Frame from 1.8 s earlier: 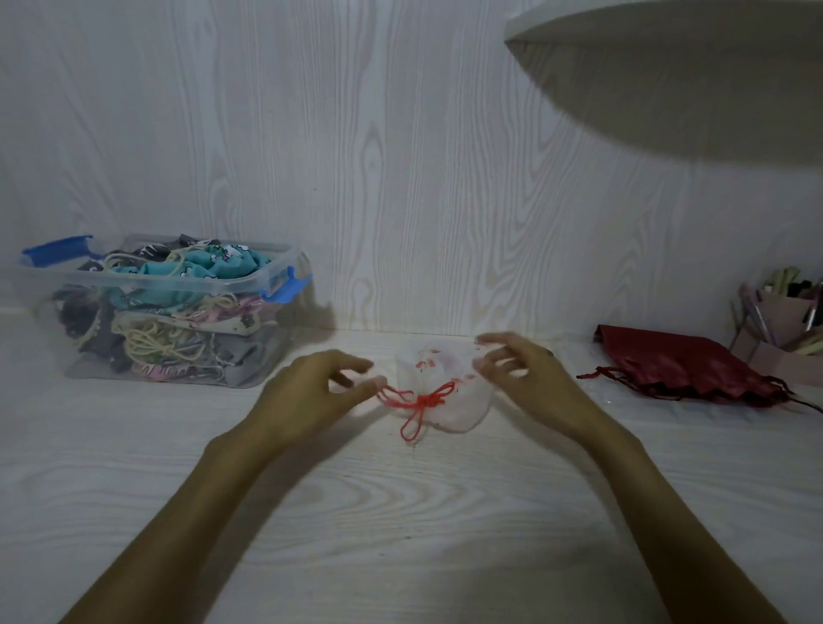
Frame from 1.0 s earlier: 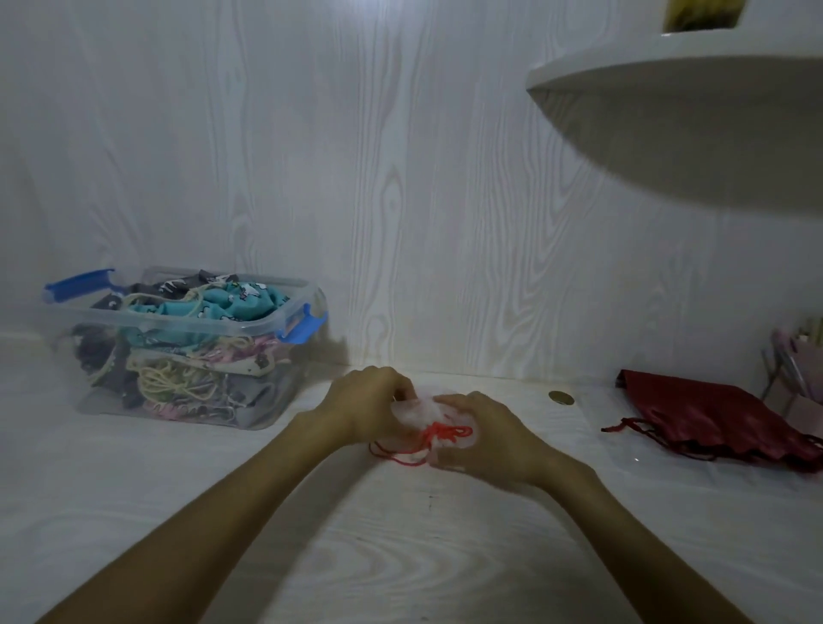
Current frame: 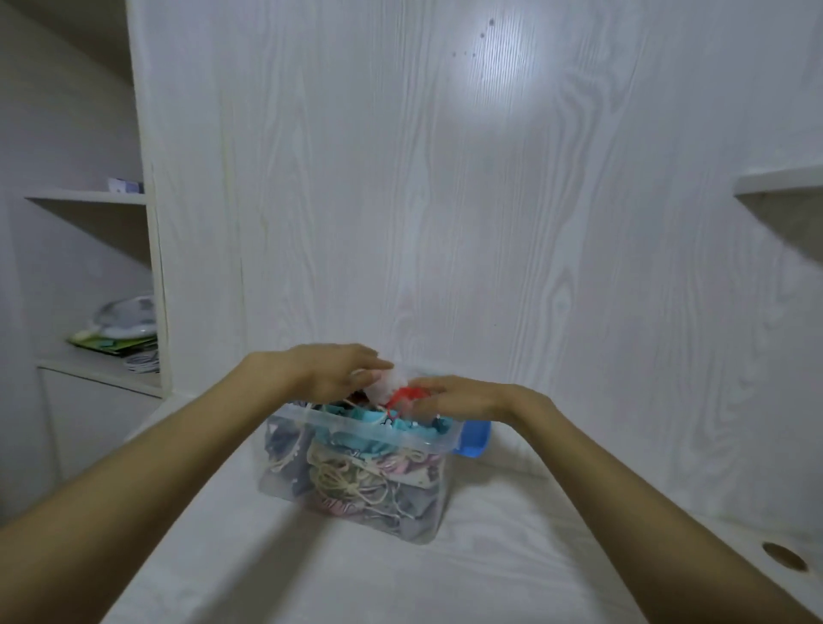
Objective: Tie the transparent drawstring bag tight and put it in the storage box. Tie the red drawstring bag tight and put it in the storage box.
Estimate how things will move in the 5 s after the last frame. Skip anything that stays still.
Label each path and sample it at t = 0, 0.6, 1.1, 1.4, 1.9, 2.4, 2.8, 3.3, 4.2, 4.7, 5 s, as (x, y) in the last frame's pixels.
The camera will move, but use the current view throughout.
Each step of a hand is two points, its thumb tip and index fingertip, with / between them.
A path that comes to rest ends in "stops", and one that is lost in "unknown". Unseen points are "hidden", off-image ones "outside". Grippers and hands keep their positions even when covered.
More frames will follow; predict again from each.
dark red satin drawstring bag: outside outside outside outside outside (812, 443) (679, 607) (659, 607) (680, 615) outside (684, 606)
left hand: (379, 376)/(390, 365) (385, 392)/(389, 388) (638, 483)/(640, 470) outside outside (750, 373)/(743, 384) (641, 615)/(640, 605) (497, 599)/(519, 579) (556, 580)/(559, 603) (514, 564)/(479, 603) (438, 554)/(415, 581)
right hand: (408, 413)/(400, 406) (418, 413)/(408, 396) (779, 595)/(733, 591) outside outside outside outside/(742, 621) outside outside outside outside

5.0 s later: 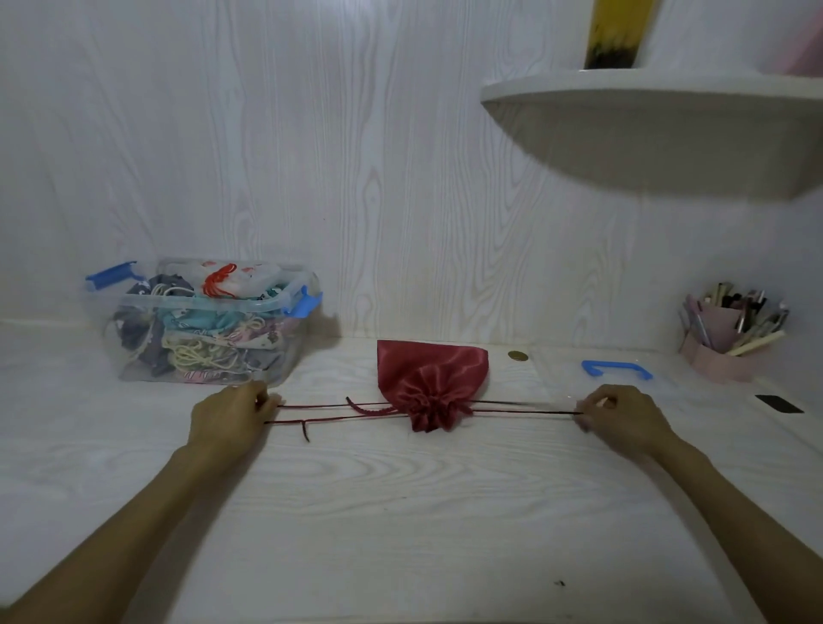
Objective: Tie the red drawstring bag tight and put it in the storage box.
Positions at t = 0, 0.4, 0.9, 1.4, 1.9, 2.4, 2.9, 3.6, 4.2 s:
left hand: (276, 385)/(259, 405) (352, 409)/(336, 381) (383, 415)/(380, 387) (380, 412)/(374, 402) (368, 409)/(349, 393) (342, 418)/(329, 409) (335, 401)/(327, 376) (380, 420)/(375, 413) (372, 400)/(389, 407)
right hand: (579, 401)/(582, 417) (519, 405)/(524, 392) (470, 408)/(465, 411) (468, 408)/(464, 413) (472, 404)/(471, 414) (483, 415)/(482, 430) (463, 428)/(463, 424) (419, 398)/(446, 419) (421, 400)/(424, 422)

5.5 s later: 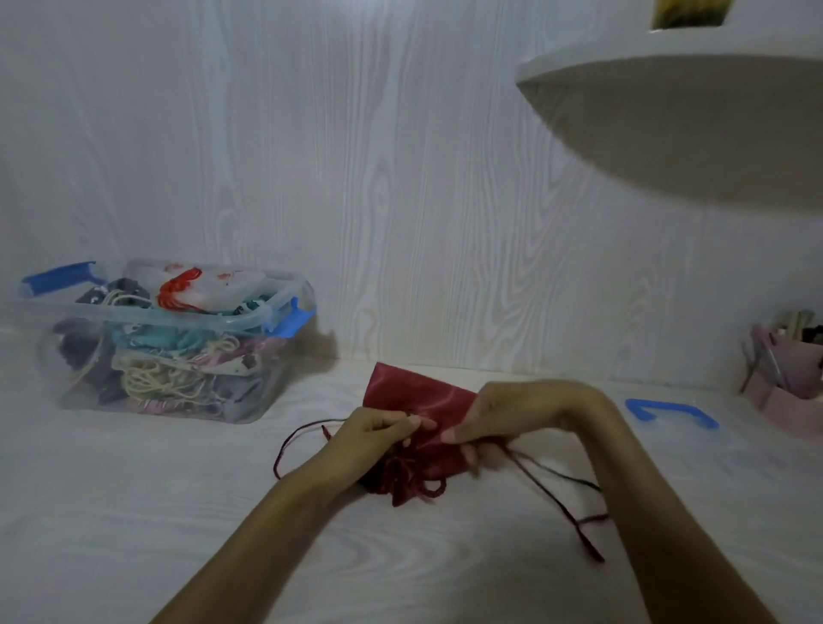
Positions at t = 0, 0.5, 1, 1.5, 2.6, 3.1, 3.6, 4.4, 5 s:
dark red satin drawstring bag: (420, 422) (440, 435) (454, 436) (433, 436) (427, 434) (423, 449) (438, 453) (431, 445) (446, 468)
left hand: (417, 419)/(434, 437) (431, 420)/(459, 435) (428, 431)/(455, 451) (424, 414)/(448, 429) (417, 407)/(424, 415) (428, 428)/(437, 449) (415, 403)/(434, 408) (433, 447)/(442, 427) (428, 418)/(427, 404)
right hand: (437, 437)/(468, 467) (323, 340)/(339, 367) (417, 390)/(452, 393) (417, 362)/(422, 383) (453, 401)/(446, 394) (451, 417)/(446, 408) (456, 397)/(448, 395) (447, 438)/(433, 444) (429, 430)/(414, 415)

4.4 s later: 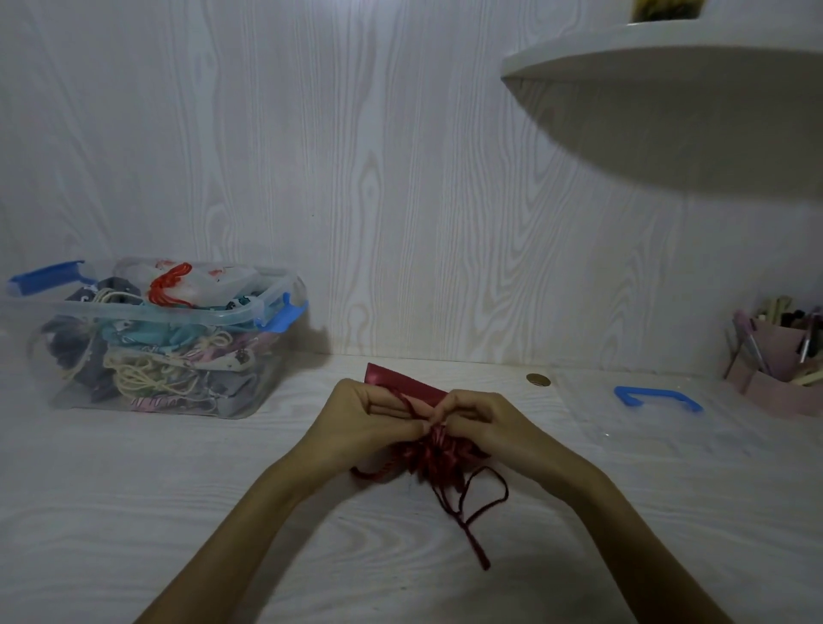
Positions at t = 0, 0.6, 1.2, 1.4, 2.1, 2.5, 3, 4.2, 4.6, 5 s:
dark red satin drawstring bag: (424, 431) (439, 452) (448, 421) (446, 420) (452, 425) (461, 421) (465, 424) (466, 458) (487, 450) (485, 445)
left hand: (426, 433)/(435, 413) (421, 404)/(419, 391) (417, 400)/(413, 399) (418, 390)/(422, 398) (419, 394)/(420, 404) (405, 382)/(407, 390) (372, 363)/(398, 365) (421, 413)/(439, 422) (450, 450)/(465, 464) (442, 422)/(449, 448)
right hand: (440, 424)/(426, 430) (422, 416)/(407, 403) (470, 385)/(468, 395) (462, 377)/(458, 377) (496, 387)/(493, 369) (492, 380)/(477, 382) (498, 348)/(489, 363) (442, 378)/(454, 419) (357, 320)/(392, 347) (419, 386)/(414, 390)

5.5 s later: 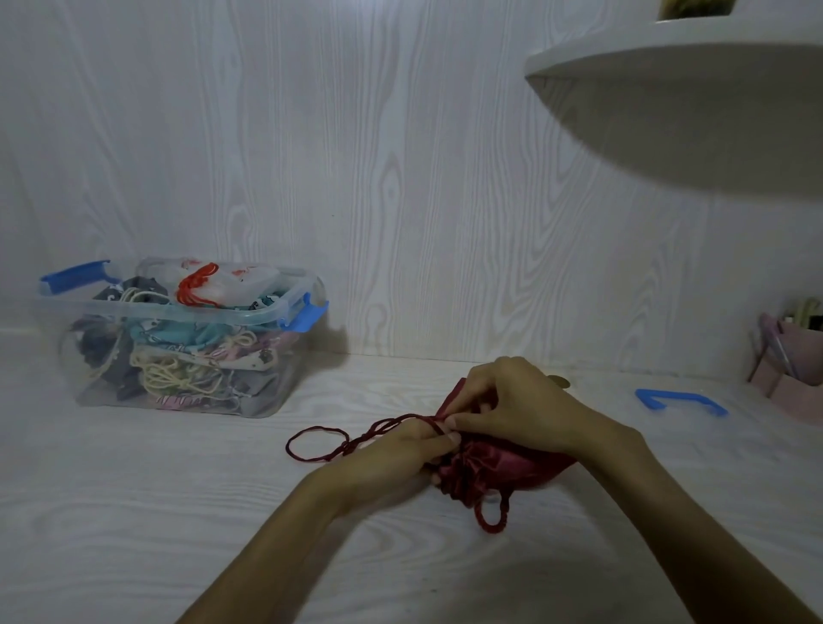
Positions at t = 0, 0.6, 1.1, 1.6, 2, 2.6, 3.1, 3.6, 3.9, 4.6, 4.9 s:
dark red satin drawstring bag: (502, 457) (493, 420) (459, 407) (445, 396) (441, 376) (460, 416) (449, 440) (447, 409) (446, 406) (439, 419) (447, 412)
left hand: (458, 435)/(462, 457) (444, 417)/(466, 423) (437, 409)/(458, 416) (431, 405)/(439, 401) (445, 413)/(445, 398) (441, 418)/(445, 400) (453, 401)/(452, 390) (407, 399)/(410, 399) (407, 421)/(398, 437) (400, 446)/(432, 366) (413, 420)/(410, 417)
right hand: (445, 422)/(437, 420) (536, 338)/(541, 350) (463, 416)/(448, 409) (470, 409)/(464, 398) (470, 390)/(457, 387) (452, 420)/(445, 413) (453, 410)/(434, 401) (489, 408)/(486, 412) (494, 422)/(486, 406) (457, 456)/(477, 442) (484, 438)/(482, 432)

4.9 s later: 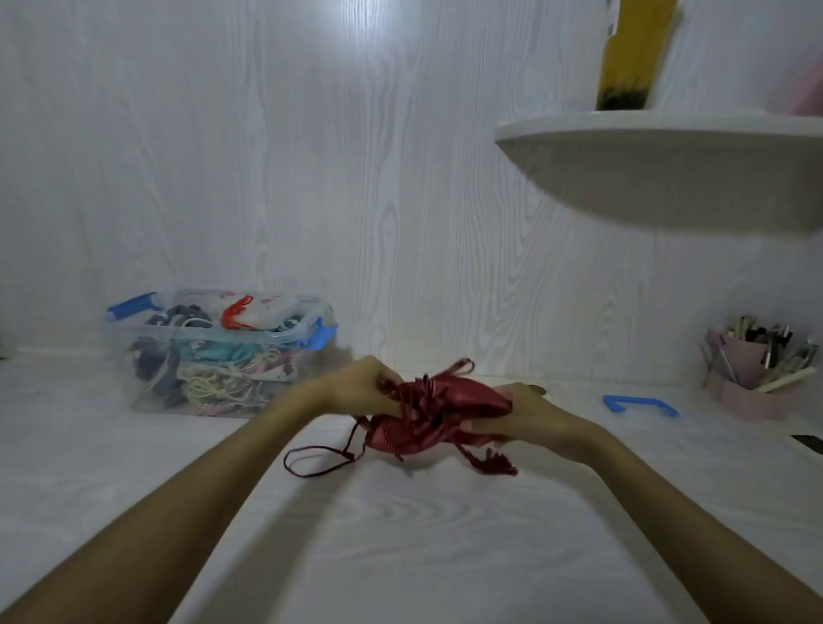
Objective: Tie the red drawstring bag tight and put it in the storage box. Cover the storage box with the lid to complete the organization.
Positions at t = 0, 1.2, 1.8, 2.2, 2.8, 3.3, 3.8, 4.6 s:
dark red satin drawstring bag: (435, 412) (220, 235) (204, 341) (205, 327) (196, 326) stops
clear plastic lid with blue handle: (643, 414) (643, 414) (643, 414) (643, 414) (643, 414) (648, 453) (516, 501) (176, 284)
left hand: (407, 417)/(405, 415) (204, 206)/(200, 210) (186, 329)/(199, 329) (194, 283)/(205, 278) (516, 353)/(519, 369) (579, 405)/(543, 423) (442, 405)/(427, 408) (41, 239)/(32, 249)
right hand: (463, 430)/(462, 426) (221, 229)/(219, 220) (234, 298)/(244, 335) (252, 276)/(253, 273) (617, 400)/(616, 393) (631, 455)/(609, 455) (638, 461)/(653, 475) (282, 260)/(290, 228)

